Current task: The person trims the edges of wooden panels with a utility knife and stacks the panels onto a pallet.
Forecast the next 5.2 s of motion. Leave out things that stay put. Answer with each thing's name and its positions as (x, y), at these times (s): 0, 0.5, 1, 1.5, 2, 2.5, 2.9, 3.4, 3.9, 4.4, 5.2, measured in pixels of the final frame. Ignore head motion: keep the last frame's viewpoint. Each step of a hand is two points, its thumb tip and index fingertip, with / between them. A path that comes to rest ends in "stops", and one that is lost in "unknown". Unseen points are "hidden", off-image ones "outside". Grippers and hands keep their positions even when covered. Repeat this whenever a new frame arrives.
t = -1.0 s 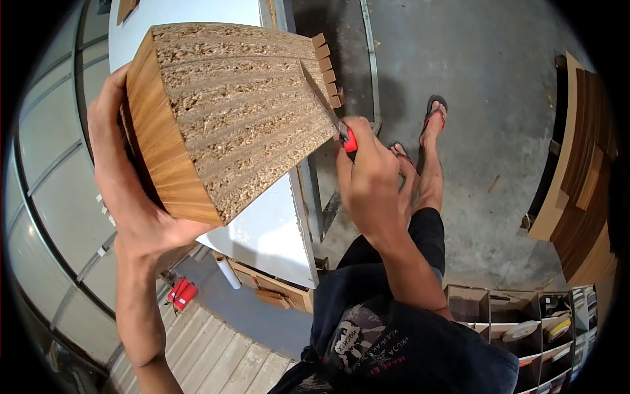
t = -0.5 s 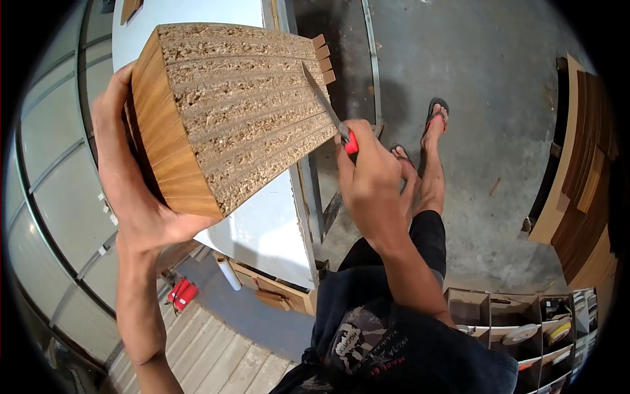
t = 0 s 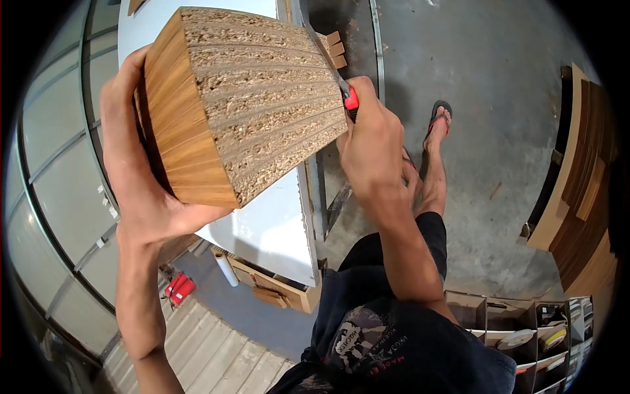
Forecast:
stack of wood-grain panels: (236, 106) (234, 108) (232, 108) (216, 114) (105, 187) (133, 167) (181, 130) (173, 147) (166, 147) (185, 132) (422, 68)
red and black utility knife: (348, 97) (353, 104) (354, 105) (377, 122) (485, 214) (343, 165) (362, 125) (340, 79) (355, 97) (314, 79) (603, 238)
left hand: (232, 170)/(145, 49) (235, 178)/(146, 48) (235, 176)/(151, 50) (239, 175)/(155, 48) (200, 225)/(100, 92) (176, 249)/(95, 102) (168, 224)/(109, 95) (137, 194)/(109, 139) (124, 192)/(130, 156) (123, 141)/(165, 144) (103, 86)/(169, 56)
right hand: (340, 113)/(350, 96) (343, 115)/(355, 101) (342, 108)/(353, 97) (349, 82)/(339, 86) (466, 140)/(465, 169) (240, 31)/(269, 137) outside/(284, 86) (262, 6)/(321, 77) (269, 10)/(352, 84) (258, 15)/(268, 72) unknown

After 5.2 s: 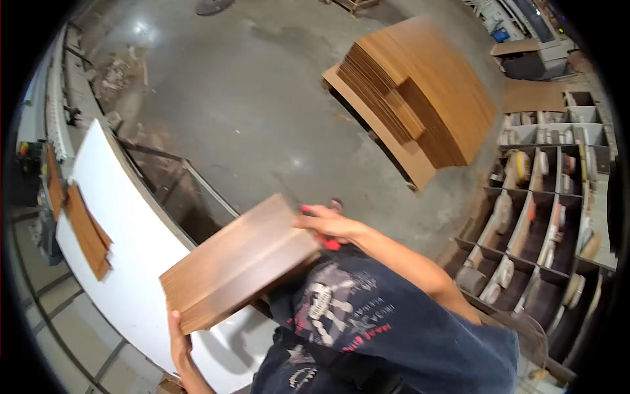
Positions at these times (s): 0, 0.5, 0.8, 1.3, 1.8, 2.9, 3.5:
stack of wood-grain panels: (241, 264) (406, 178) (423, 141) (408, 128) (405, 126) (408, 116) (408, 114)
red and black utility knife: (315, 223) (457, 175) (462, 162) (429, 155) (426, 153) (422, 148) (421, 142)
left hand: (173, 313)/(176, 297) (343, 194)/(329, 181) (381, 126)/(374, 123) (393, 106)/(390, 105) (385, 97)/(380, 103) (396, 98)/(400, 104) (405, 108)/(410, 114)
right hand: (294, 221)/(299, 222) (452, 176)/(451, 180) (458, 156)/(453, 158) (427, 151)/(421, 151) (425, 147)/(421, 150) (426, 143)/(422, 142) (425, 137)/(420, 137)

